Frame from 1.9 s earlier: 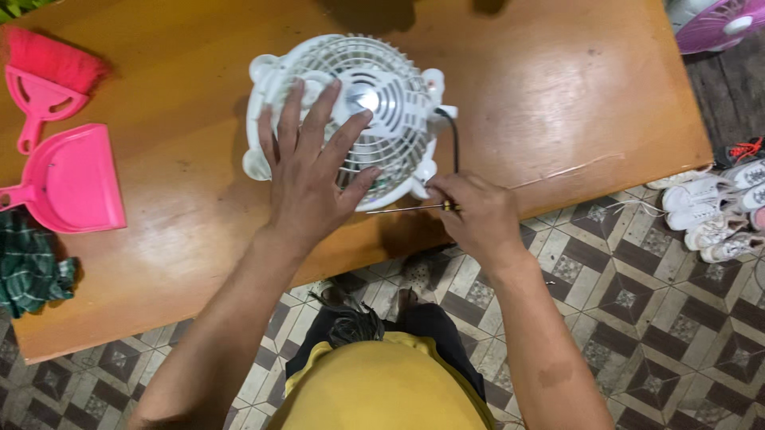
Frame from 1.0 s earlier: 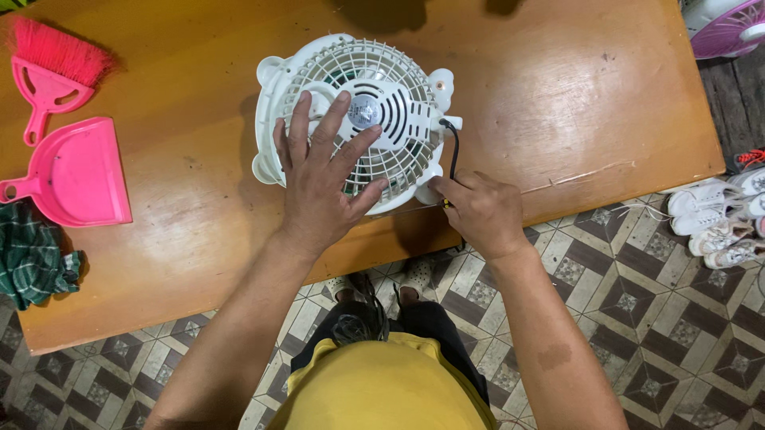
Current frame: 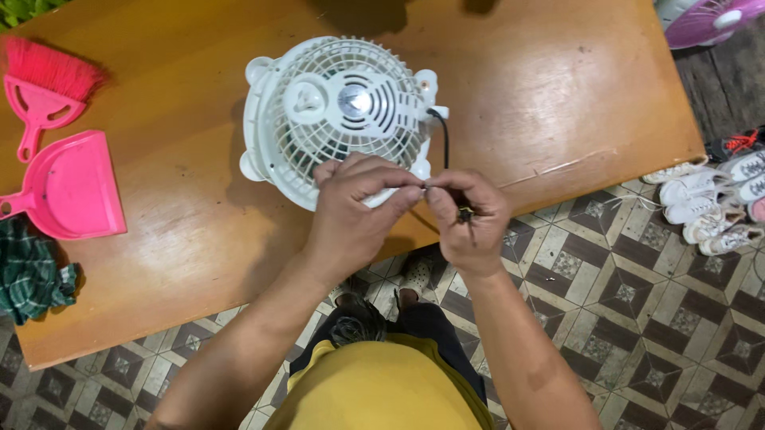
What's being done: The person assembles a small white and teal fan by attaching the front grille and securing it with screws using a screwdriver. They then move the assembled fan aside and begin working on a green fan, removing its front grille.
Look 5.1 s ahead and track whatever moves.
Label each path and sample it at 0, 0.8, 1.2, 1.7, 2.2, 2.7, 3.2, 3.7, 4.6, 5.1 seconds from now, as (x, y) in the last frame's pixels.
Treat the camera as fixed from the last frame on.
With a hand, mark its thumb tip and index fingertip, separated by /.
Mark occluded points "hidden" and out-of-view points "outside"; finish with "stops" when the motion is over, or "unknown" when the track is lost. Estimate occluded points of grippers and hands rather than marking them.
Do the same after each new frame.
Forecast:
yellow and black screwdriver: (464, 216) (431, 207) (426, 202) (426, 198) (462, 175) (440, 175) hidden hidden hidden hidden
left hand: (417, 198)/(413, 190) (372, 148)/(354, 100) (377, 151)/(364, 101) (378, 150)/(363, 98) (381, 154)/(366, 101) (382, 156)/(366, 104) (381, 155)/(365, 103) stops
right hand: (429, 190)/(433, 184) (423, 183)/(429, 181) (430, 189)/(425, 179) (437, 188)/(425, 171) (479, 187)/(482, 174) (458, 192)/(474, 181) (448, 175)/(439, 164) (436, 166)/(396, 140) (430, 174)/(379, 138) (442, 168)/(392, 140)

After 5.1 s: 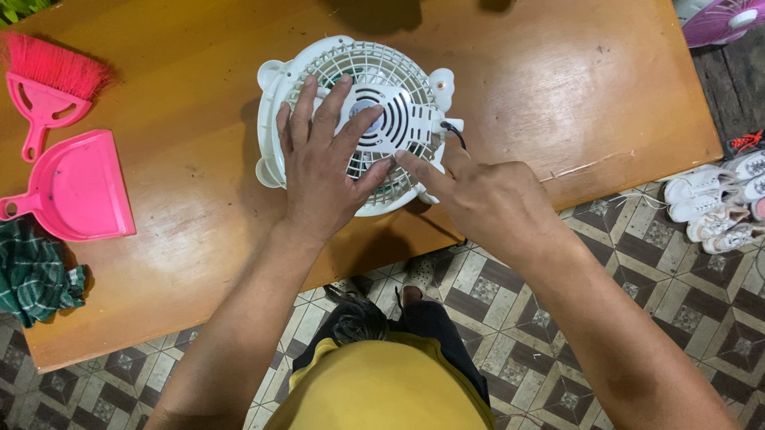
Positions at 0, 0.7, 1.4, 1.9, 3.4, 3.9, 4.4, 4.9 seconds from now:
small white and teal fan: (353, 125) (353, 124) (369, 117) (371, 130) (332, 123) stops
yellow and black screwdriver: hidden hidden (582, 159) hidden (201, 201) (192, 228) (179, 267) hidden
pink dustpan: (79, 186) (79, 186) (79, 186) (79, 186) (109, 229) (103, 232) (118, 233) (118, 233)
left hand: (389, 166)/(379, 112) (382, 168)/(378, 114) (356, 168)/(364, 130) (347, 237)/(316, 203) (151, 304)/(144, 274) (112, 287)/(99, 271) (147, 270)/(127, 266) (315, 247)/(314, 240)
right hand: (457, 181)/(407, 151) (443, 180)/(404, 139) (604, 139)/(631, 93) (451, 166)/(457, 126) (123, 206)/(118, 188) (106, 205)/(113, 200) (145, 271)/(148, 264) (332, 245)/(331, 242)

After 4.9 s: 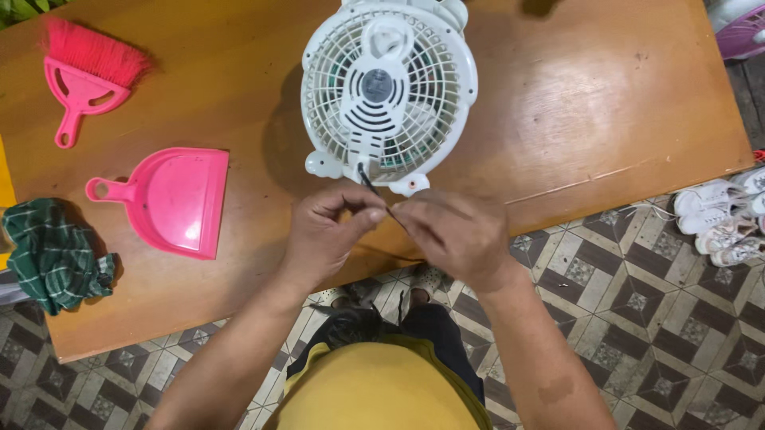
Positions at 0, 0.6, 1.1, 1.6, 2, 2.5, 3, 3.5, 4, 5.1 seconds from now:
yellow and black screwdriver: hidden hidden (499, 187) (496, 183) (453, 188) hidden hidden hidden hidden hidden
left hand: (380, 214)/(379, 208) (381, 189)/(386, 150) (386, 203)/(383, 178) (393, 181)/(392, 132) (385, 163)/(395, 121) (390, 161)/(397, 122) (388, 161)/(395, 122) (384, 156)/(396, 123) (380, 152)/(397, 123) (375, 154)/(396, 123)
right hand: (406, 208)/(406, 204) (421, 181)/(434, 193) (492, 191)/(508, 162) (488, 171)/(496, 179) (459, 185)/(469, 187) (447, 185)/(448, 188) (423, 192)/(428, 180) (433, 186)/(392, 158) (431, 182)/(385, 155) (418, 182)/(421, 173)

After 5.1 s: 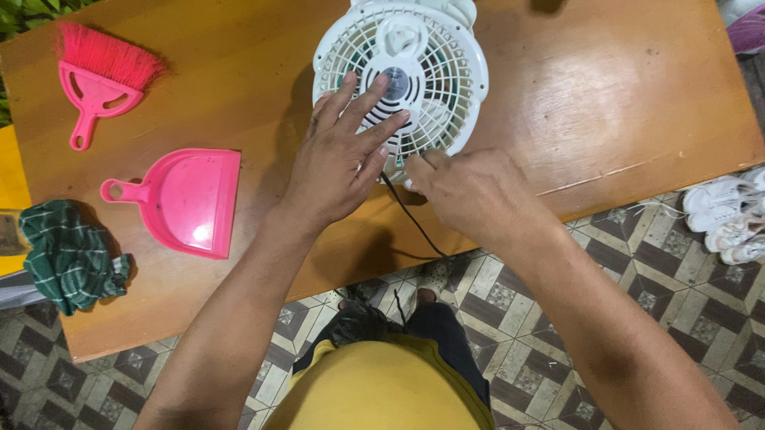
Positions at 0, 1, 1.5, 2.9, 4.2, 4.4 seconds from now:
small white and teal fan: (399, 90) (399, 90) (395, 90) (429, 82) (409, 70) (413, 66)
yellow and black screwdriver: hidden hidden hidden (287, 183) (514, 102) (506, 101)
pink dustpan: (188, 201) (188, 201) (188, 201) (206, 183) (199, 155) (199, 155)
left hand: (386, 149)/(407, 118) (387, 154)/(408, 119) (386, 155)/(405, 117) (173, 192)/(170, 193) (440, 79)/(425, 7) (443, 80)/(431, 8)
right hand: (429, 178)/(431, 169) (431, 182)/(456, 175) (422, 184)/(444, 166) (297, 185)/(293, 164) (507, 83)/(512, 79) (501, 79)/(504, 77)

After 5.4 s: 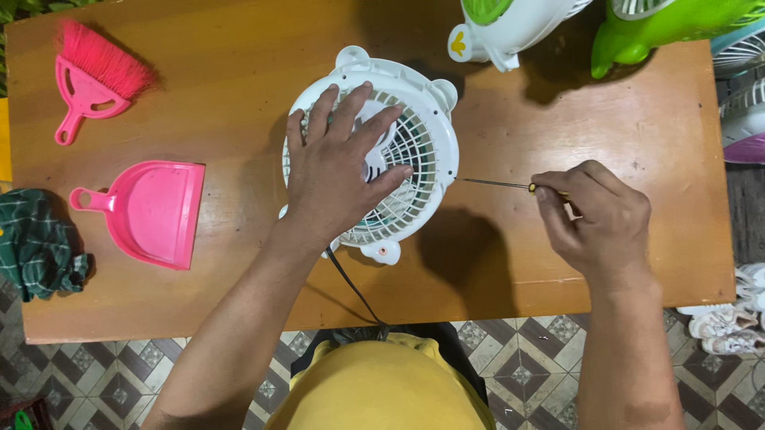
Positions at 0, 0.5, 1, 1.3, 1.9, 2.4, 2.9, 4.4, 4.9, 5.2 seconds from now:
yellow and black screwdriver: (528, 186) (484, 186) (472, 184) hidden hidden hidden (460, 184) hidden (459, 185) (457, 187)
left hand: (407, 177)/(396, 114) (410, 178)/(397, 117) (409, 179)/(398, 120) (410, 181)/(398, 119) (411, 182)/(402, 120) (408, 186)/(407, 122) stops
right hand: (541, 184)/(539, 176) (496, 188)/(503, 184) (493, 189)/(505, 194) (484, 188)/(488, 192) (489, 193)/(486, 186) (475, 181)/(443, 154) (485, 177)/(449, 138) (479, 184)/(439, 139) (484, 192)/(439, 131) (458, 185)/(450, 124)

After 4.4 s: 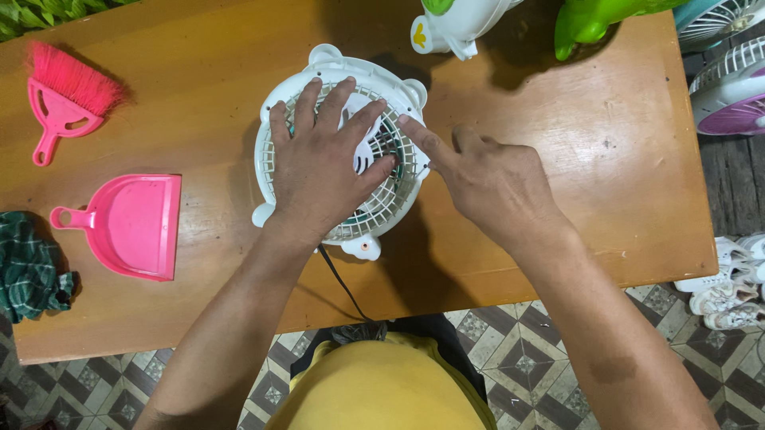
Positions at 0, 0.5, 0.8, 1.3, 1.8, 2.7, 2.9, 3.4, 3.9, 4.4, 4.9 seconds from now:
small white and teal fan: (342, 150) (343, 149) (342, 150) (328, 153) (292, 177) (287, 225) (284, 237) (248, 189) (192, 150) (235, 210) (230, 229)
yellow and black screwdriver: hidden (433, 162) (433, 164) (504, 142) (420, 154) stops
left hand: (391, 168)/(379, 110) (389, 169)/(378, 109) (391, 167)/(379, 109) (337, 152)/(320, 99) (228, 118)/(192, 75) (221, 179)/(245, 177) (211, 200)/(248, 197) (187, 182)/(225, 171) (82, 161)/(105, 144) (125, 175)/(153, 169) (151, 180)/(167, 171)
right hand: (457, 160)/(410, 117) (463, 167)/(409, 109) (436, 163)/(419, 101) (515, 133)/(522, 109) (362, 262)/(377, 209) (330, 236)/(335, 205) (327, 199)/(328, 171) (323, 226)/(319, 225) (298, 307)/(313, 301) (306, 302)/(311, 278) (348, 200)/(353, 187)

